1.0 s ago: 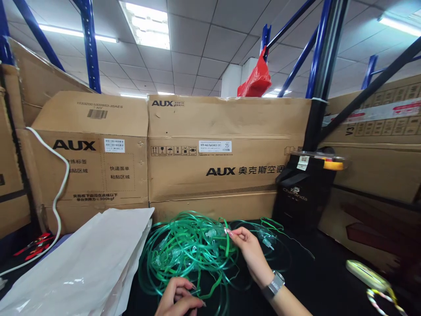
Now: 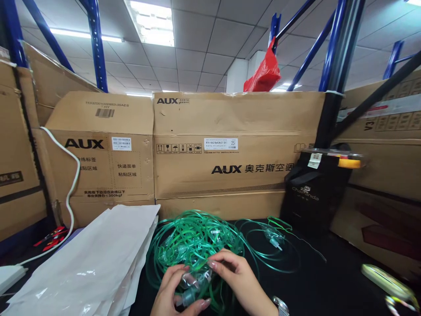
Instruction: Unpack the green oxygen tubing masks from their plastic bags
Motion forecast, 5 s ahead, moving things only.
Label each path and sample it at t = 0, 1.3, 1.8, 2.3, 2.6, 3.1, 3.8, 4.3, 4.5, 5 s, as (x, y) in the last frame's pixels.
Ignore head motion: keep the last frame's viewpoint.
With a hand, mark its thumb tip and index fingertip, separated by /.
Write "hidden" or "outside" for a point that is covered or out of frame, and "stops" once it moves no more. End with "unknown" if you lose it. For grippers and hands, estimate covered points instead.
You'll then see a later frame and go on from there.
clear green oxygen mask: (195, 284) (187, 291) (190, 298) (189, 298) (187, 296) (187, 295) (178, 284) (188, 281) (189, 285) (192, 287)
green elastic strap: (212, 294) (208, 286) (206, 289) (202, 300) (199, 295) (197, 282) (194, 296) (211, 291) (213, 292) (213, 294)
right hand: (210, 263)/(208, 265) (209, 298)/(201, 282) (212, 299)/(204, 289) (203, 302)/(203, 293) (200, 294)/(203, 291) (198, 292)/(206, 295) (197, 296)/(207, 303) (233, 234)/(235, 248) (262, 228)/(262, 236) (282, 225)/(282, 220)

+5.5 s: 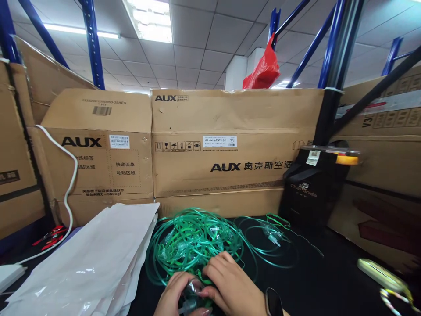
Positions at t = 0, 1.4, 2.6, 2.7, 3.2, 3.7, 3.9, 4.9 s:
clear green oxygen mask: (192, 294) (188, 266) (199, 276) (198, 275) (190, 266) (187, 261) (186, 261) (194, 274)
green elastic strap: (205, 283) (211, 270) (196, 303) (196, 304) (205, 288) (203, 291) (204, 290) (270, 217)
left hand: (206, 309)/(201, 290) (181, 256)/(186, 263) (190, 270)/(202, 269) (190, 270)/(200, 267) (186, 267)/(188, 256) (176, 258)/(183, 250) (174, 255)/(181, 249) (182, 263)/(188, 263)
right hand: (201, 292)/(204, 283) (206, 274)/(206, 275) (197, 298)/(202, 298) (200, 298)/(207, 300) (209, 305)/(215, 299) (206, 315)/(212, 309) (208, 310)/(215, 305) (278, 210)/(273, 214)

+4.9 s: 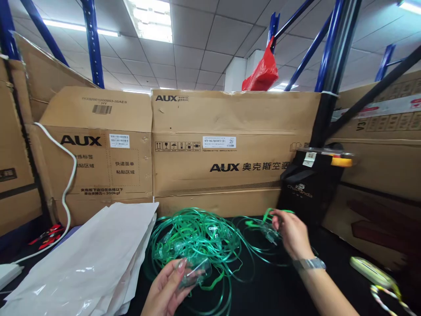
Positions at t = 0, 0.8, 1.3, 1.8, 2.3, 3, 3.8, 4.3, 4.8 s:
clear green oxygen mask: (195, 272) (196, 285) (250, 222) (255, 233) stops
green elastic strap: (268, 217) (289, 232) stops
clear green oxygen mask: hidden hidden hidden (183, 258) (183, 258) (186, 270) (195, 270) stops
green elastic strap: hidden hidden hidden hidden hidden (195, 258) (202, 264) (194, 265) (196, 268)
right hand: (275, 210)/(271, 214) (208, 280)/(201, 268) (252, 216)/(252, 217) (231, 255)/(222, 257) (223, 256)/(214, 264) (221, 246)/(213, 242) (212, 275)/(204, 262) (199, 276)/(198, 279) (196, 278)/(203, 279)

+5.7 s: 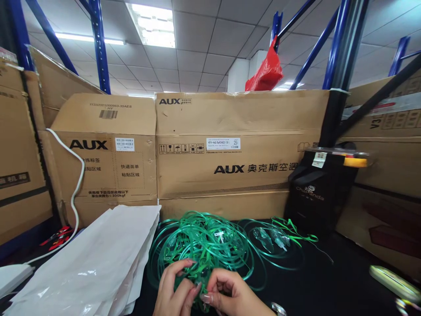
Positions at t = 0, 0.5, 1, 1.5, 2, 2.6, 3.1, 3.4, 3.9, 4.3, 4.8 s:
clear green oxygen mask: (196, 276) (183, 268) (203, 277) (199, 287) (203, 287) (203, 284) (203, 288) stops
green elastic strap: (203, 288) (201, 287) (216, 265) (205, 267) (213, 267) (260, 241) (243, 252) (228, 271) (227, 266) (229, 253) (243, 250)
left hand: (192, 286)/(195, 291) (170, 262)/(176, 262) (195, 288)/(202, 283) (191, 291)/(198, 267) (186, 289)/(205, 273) (182, 291)/(200, 274) (194, 292)/(205, 276) (196, 294)/(206, 277) (196, 295)/(206, 277) (194, 292)/(206, 278) (194, 291)/(204, 278)
right hand: (203, 302)/(213, 296) (202, 305)/(212, 305) (217, 258)/(212, 258) (210, 276)/(211, 274) (225, 255)/(226, 266) (266, 215)/(270, 223) (236, 244)/(235, 239) (225, 261)/(221, 251) (225, 250)/(232, 255) (233, 249)/(236, 257) (251, 236)/(252, 240)

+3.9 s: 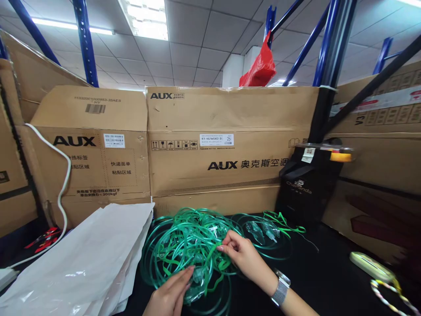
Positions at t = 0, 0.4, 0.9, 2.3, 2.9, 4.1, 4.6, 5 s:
clear green oxygen mask: (197, 282) (196, 283) (196, 283) (197, 283) (195, 272) (195, 256) (192, 270) (194, 272)
green elastic strap: (220, 259) (222, 246) (234, 243) (277, 219) stops
left hand: (189, 288)/(199, 270) (187, 285)/(199, 272) (187, 285)/(197, 271) (187, 288)/(197, 271) (186, 281)/(193, 262) (176, 259)/(183, 255) (191, 279)/(186, 257) (196, 287)/(192, 275)
right hand: (218, 244)/(225, 249) (226, 242)/(228, 250) (242, 229)/(244, 233) (281, 210)/(286, 212) (205, 277)/(198, 254) (206, 265)/(206, 275) (203, 282)/(203, 282) (205, 270)/(206, 258)

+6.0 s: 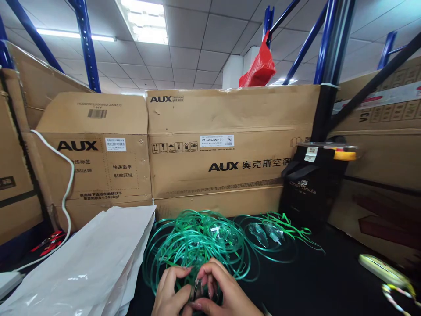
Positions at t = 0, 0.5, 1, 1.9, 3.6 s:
clear green oxygen mask: (196, 286) (196, 287) (195, 287) (198, 278) (203, 280)
left hand: (184, 294)/(196, 295) (186, 294)/(193, 299) (185, 294)/(193, 294) outside/(200, 292) (196, 288)/(205, 285)
right hand: (195, 308)/(198, 284) (197, 306)/(202, 292) (193, 306)/(200, 301) (204, 283)/(210, 299) (208, 274)/(214, 292)

